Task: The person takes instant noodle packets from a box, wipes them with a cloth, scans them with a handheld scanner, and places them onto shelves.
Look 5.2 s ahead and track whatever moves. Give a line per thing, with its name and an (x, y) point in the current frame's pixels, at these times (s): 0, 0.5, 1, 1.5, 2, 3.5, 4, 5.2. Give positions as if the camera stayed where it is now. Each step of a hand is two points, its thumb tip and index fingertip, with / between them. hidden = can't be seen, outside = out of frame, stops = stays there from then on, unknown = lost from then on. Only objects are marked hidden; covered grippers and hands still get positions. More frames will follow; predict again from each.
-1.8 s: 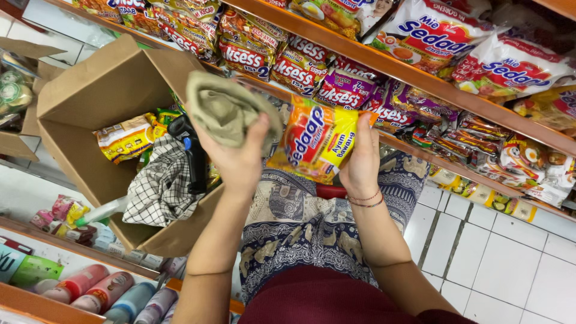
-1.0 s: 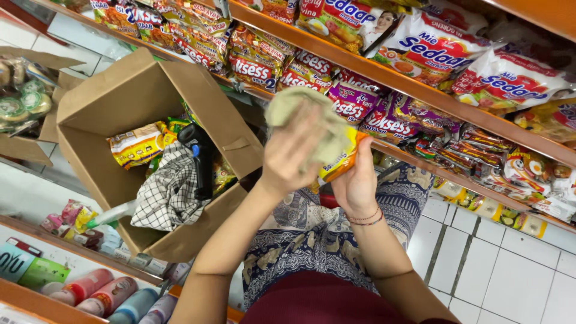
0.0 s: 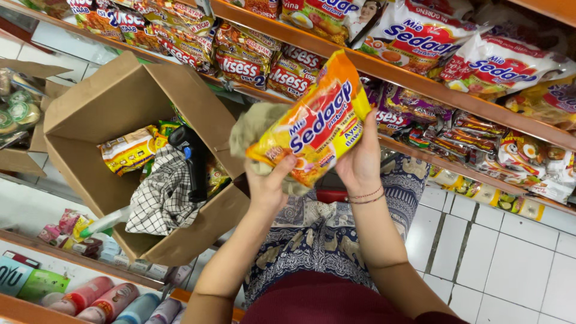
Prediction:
yellow Mie Sedaap noodle packet: (313, 121) (321, 132) (305, 156) (301, 160) (266, 122) (215, 146) (205, 147) (235, 138)
olive green cloth: (256, 135) (297, 212) (271, 116) (260, 133) (242, 187) hidden hidden hidden
black-and-white checkered cloth: (162, 194) (162, 194) (162, 194) (162, 194) (162, 194) (231, 195) (216, 188) (198, 218)
left hand: (293, 157)/(282, 133) (302, 223)/(312, 202) (276, 131)/(268, 101) (262, 151)/(252, 127) (250, 196)/(255, 188) (249, 204)/(248, 184) (245, 194)/(241, 179) (232, 197)/(194, 174)
right hand: (375, 111)/(346, 91) (356, 115)/(336, 105) (319, 149)/(301, 135) (321, 143)/(296, 134) (311, 100)/(277, 90) (279, 134)/(252, 138) (265, 138)/(240, 137) (265, 142)/(265, 111)

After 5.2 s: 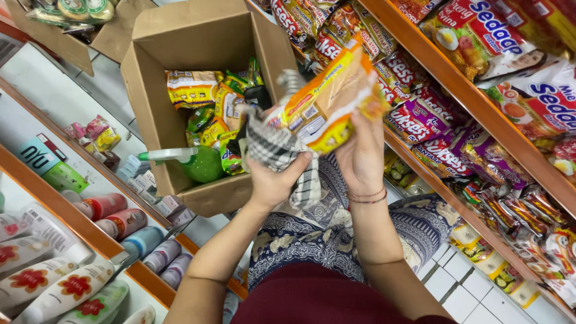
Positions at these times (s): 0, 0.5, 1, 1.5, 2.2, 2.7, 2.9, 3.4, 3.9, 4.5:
yellow Mie Sedaap noodle packet: (331, 99) (337, 99) (308, 95) (316, 131) (313, 110) (279, 117) (298, 122) (335, 95) (332, 101) (347, 87)
black-and-white checkered cloth: (281, 155) (303, 164) (329, 147) (286, 96) (193, 137) (207, 135) stops
black handheld barcode scanner: (257, 97) (257, 97) (257, 97) (257, 97) (257, 97) (259, 96) (259, 96) (260, 95) (258, 101) (280, 118)
left hand: (308, 151)/(280, 117) (312, 176)/(337, 165) (342, 166)/(355, 140) (281, 118)/(269, 81) (241, 107)/(225, 94) (261, 145)/(253, 99) (255, 140)/(268, 109) (257, 100)/(251, 91) (258, 116)/(249, 107) (313, 146)/(303, 135)
right hand: (358, 113)/(363, 87) (375, 104)/(352, 94) (368, 124)/(334, 110) (357, 116)/(326, 101) (355, 108)/(331, 86) (323, 152)/(334, 95) (349, 116)/(326, 104) (363, 107)/(352, 98) (359, 110)/(348, 101) (383, 111)/(357, 93)

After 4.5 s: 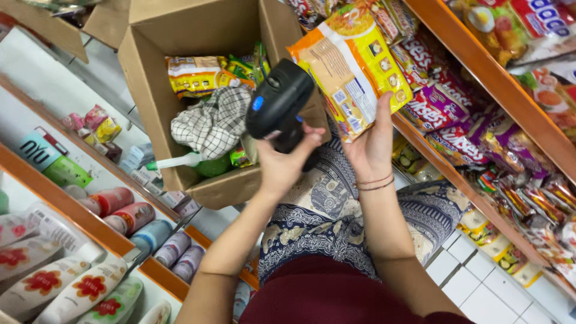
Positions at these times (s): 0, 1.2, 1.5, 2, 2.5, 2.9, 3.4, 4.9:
yellow Mie Sedaap noodle packet: (353, 70) (372, 72) (376, 73) (354, 80) (341, 87) (434, 64) outside outside
black handheld barcode scanner: (281, 106) (343, 164) (329, 150) (259, 94) (254, 94) stops
left hand: (316, 135)/(305, 123) (334, 181)/(326, 154) (325, 169)/(313, 146) (266, 129)/(252, 101) (339, 133)/(310, 75) (388, 108)/(395, 17) outside outside
right hand: (391, 97)/(363, 77) (408, 97)/(393, 77) (407, 96)/(395, 77) (371, 103)/(377, 83) (366, 150)/(374, 79) (444, 104)/(471, 65) outside outside

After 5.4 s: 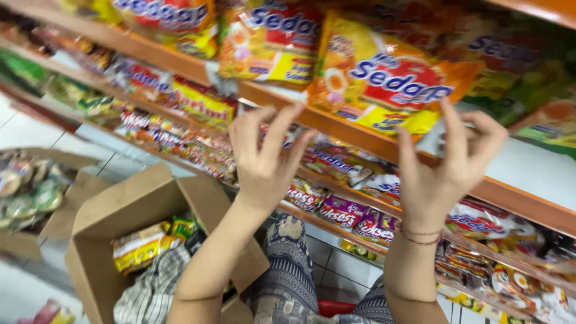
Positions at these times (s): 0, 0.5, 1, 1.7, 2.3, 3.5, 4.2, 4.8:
green Mie Sedaap noodle packet: hidden hidden (192, 211) (164, 214) (184, 235) (376, 251) (559, 242) outside
left hand: (311, 132)/(296, 106) (194, 241)/(187, 236) (191, 209)/(181, 211) (165, 226)/(164, 226) (139, 235)/(146, 228) (343, 258)/(342, 232) (518, 256)/(533, 210) (565, 167)/outside
right hand: (401, 129)/(443, 107) (246, 226)/(242, 206) (196, 227)/(190, 215) (195, 218)/(189, 207) (196, 232)/(194, 217) (381, 277)/(389, 254) (572, 279)/outside outside

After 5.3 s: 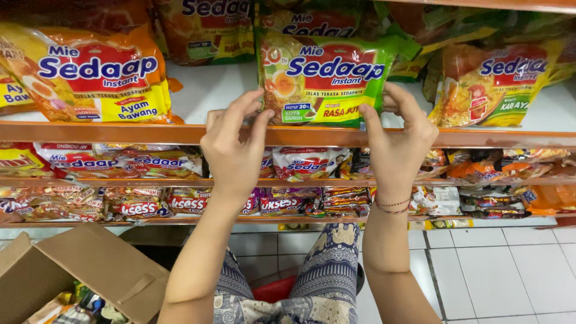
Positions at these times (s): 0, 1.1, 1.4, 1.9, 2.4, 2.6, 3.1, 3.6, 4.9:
yellow Mie Sedaap noodle packet: outside outside outside outside outside outside outside outside (91, 299)
left hand: (269, 111)/(259, 91) (262, 135)/(260, 120) (219, 208)/(216, 202) outside outside outside outside outside outside
right hand: (364, 103)/(381, 84) (367, 121)/(383, 100) (315, 159)/(331, 157) (103, 308)/(93, 298) outside outside outside outside/(7, 322) outside/(97, 258)

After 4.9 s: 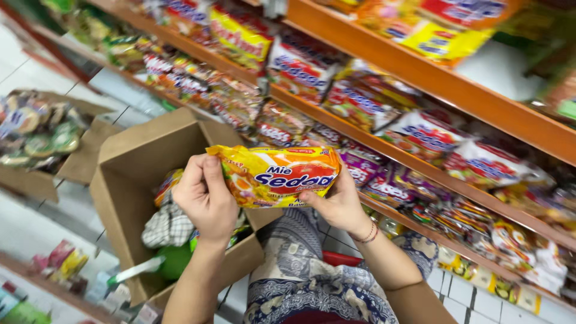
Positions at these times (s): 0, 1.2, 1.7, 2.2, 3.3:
yellow Mie Sedaap noodle packet: (277, 176) (429, 9) (416, 12) (413, 21) (416, 20)
left hand: (211, 157)/(222, 164) (393, 23)/outside (377, 20)/outside (372, 27)/outside (376, 26)/outside
right hand: (301, 197)/(315, 145) (441, 43)/outside (427, 48)/outside (426, 41)/outside (435, 51)/(480, 9)

